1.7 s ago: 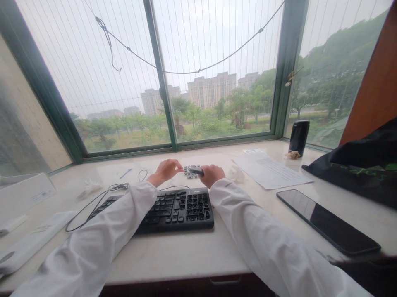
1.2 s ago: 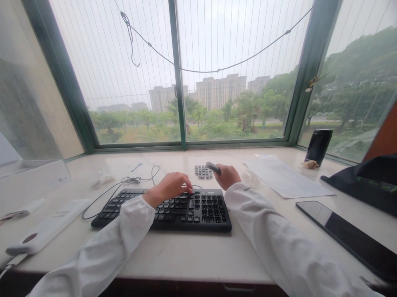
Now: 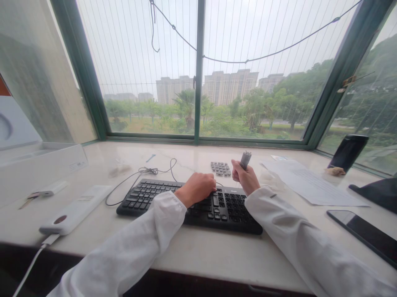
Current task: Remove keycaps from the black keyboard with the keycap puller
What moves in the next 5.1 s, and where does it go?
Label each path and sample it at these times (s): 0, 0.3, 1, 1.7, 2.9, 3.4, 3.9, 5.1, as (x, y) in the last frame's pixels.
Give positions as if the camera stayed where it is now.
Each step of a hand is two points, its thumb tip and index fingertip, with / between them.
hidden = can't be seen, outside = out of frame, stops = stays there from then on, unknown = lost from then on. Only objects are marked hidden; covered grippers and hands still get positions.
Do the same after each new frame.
dark gray keycap puller: (245, 161) (250, 159) (230, 164) (234, 167) (235, 164) (223, 168) (221, 169) (228, 173)
left hand: (216, 189)/(211, 189) (216, 189)/(211, 188) (214, 188)/(211, 186) (215, 188)/(211, 188) (214, 188)/(215, 188) (210, 180)/(210, 176) (213, 181)/(212, 178) (207, 161)/(206, 162)
right hand: (231, 160)/(239, 172) (234, 156)/(240, 169) (217, 160)/(223, 173) (224, 162)/(226, 170) (219, 163)/(225, 177) (215, 174)/(217, 179) (213, 177)/(215, 181) (236, 178)/(235, 176)

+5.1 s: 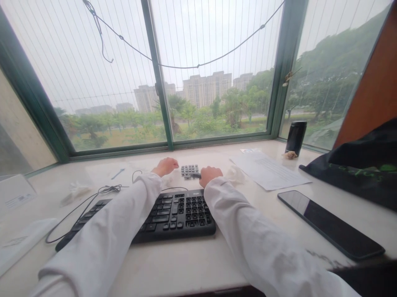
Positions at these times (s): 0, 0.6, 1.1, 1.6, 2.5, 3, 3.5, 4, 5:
dark gray keycap puller: (195, 176) (196, 177) (195, 177) (196, 172) (196, 160) (187, 170) (188, 171) (189, 170) (181, 174)
left hand: (178, 167)/(178, 168) (179, 167)/(179, 168) (179, 167)/(179, 168) (178, 166)/(178, 166) (174, 202)/(176, 201) (174, 201)/(174, 202) (173, 201)/(175, 201) (174, 202)/(176, 201) (177, 203)/(177, 201)

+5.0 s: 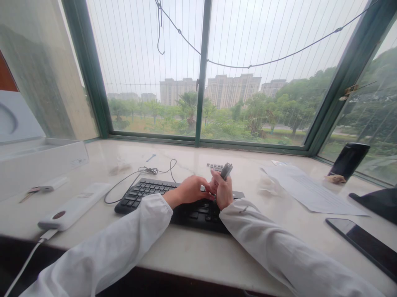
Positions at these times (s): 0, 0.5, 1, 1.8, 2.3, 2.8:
dark gray keycap puller: (226, 172) (225, 173) (225, 174) (223, 180) (220, 186) (222, 181)
left hand: (214, 198)/(212, 196) (214, 197)/(214, 195) (214, 197)/(213, 196) (215, 190)/(212, 188) (211, 182)/(209, 184) (211, 178)/(210, 178)
right hand: (211, 170)/(217, 185) (212, 170)/(217, 186) (211, 170)/(216, 186) (214, 178)/(220, 187) (220, 187)/(209, 181) (216, 183)/(211, 178)

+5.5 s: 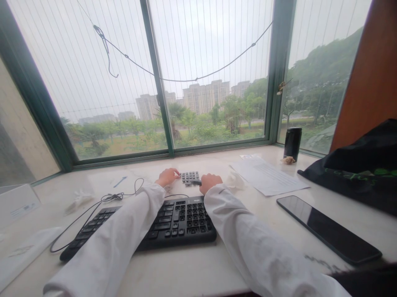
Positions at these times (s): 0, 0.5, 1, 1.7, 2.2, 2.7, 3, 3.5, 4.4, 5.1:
dark gray keycap puller: (197, 182) (195, 182) (196, 183) (192, 173) (190, 174) (186, 180) (186, 180) (185, 181) (179, 186) (174, 194)
left hand: (180, 177)/(179, 175) (177, 178)/(175, 178) (178, 178)/(177, 177) (177, 211)/(177, 205) (176, 221)/(178, 213) (176, 221)/(177, 214) (176, 221)/(177, 214) (176, 221)/(178, 213) (176, 221)/(175, 213) (174, 221)/(172, 214)
right hand: (202, 187)/(203, 183) (203, 187)/(203, 185) (203, 187)/(203, 184) (192, 175)/(195, 181) (178, 173)/(187, 186) (173, 179)/(182, 194) (174, 179)/(181, 194) (172, 182)/(180, 194) (165, 189)/(172, 203) (163, 196)/(168, 209)

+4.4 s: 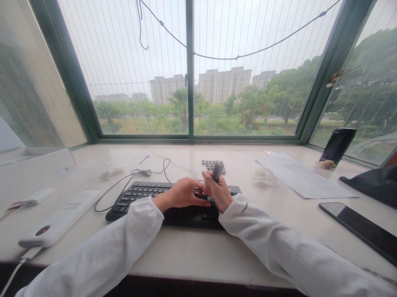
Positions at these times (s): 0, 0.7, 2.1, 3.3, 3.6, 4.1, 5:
dark gray keycap puller: (217, 172) (212, 180) (208, 185) (214, 181) (245, 155) (240, 160) (222, 158)
right hand: (203, 173)/(208, 188) (200, 179)/(204, 193) (199, 184)/(204, 195) (203, 178)/(208, 190) (228, 153)/(235, 167) (230, 153)/(234, 166) (220, 157)/(218, 156)

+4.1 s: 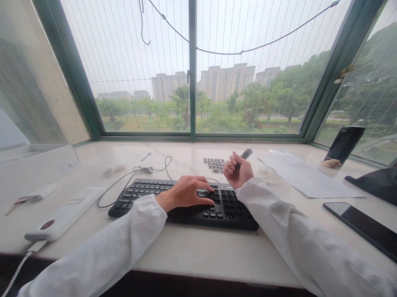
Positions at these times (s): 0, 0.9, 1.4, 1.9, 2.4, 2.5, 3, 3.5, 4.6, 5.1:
dark gray keycap puller: (243, 158) (224, 156) (227, 156) (225, 157) (232, 156) (235, 156) (230, 159) (234, 162) (218, 170) (225, 163)
wide black keycap: (202, 194) (202, 193) (202, 193) (201, 193) (206, 180) (206, 177) (207, 175) (206, 175) (206, 176) (201, 174)
left hand: (213, 204)/(213, 192) (213, 201)/(213, 191) (213, 202)/(213, 192) (213, 201)/(213, 191) (207, 186)/(207, 178) (206, 184)/(207, 174) (207, 182)/(209, 171) (206, 182)/(209, 172) (208, 183)/(207, 173) (202, 180)/(203, 171)
right hand: (232, 151)/(237, 164) (223, 155)/(220, 153) (227, 152)/(225, 146) (229, 153)/(222, 149) (230, 151)/(226, 151) (227, 152)/(225, 154) (220, 155)/(225, 164) (224, 157)/(227, 160) (208, 172)/(217, 180) (224, 165)/(224, 167)

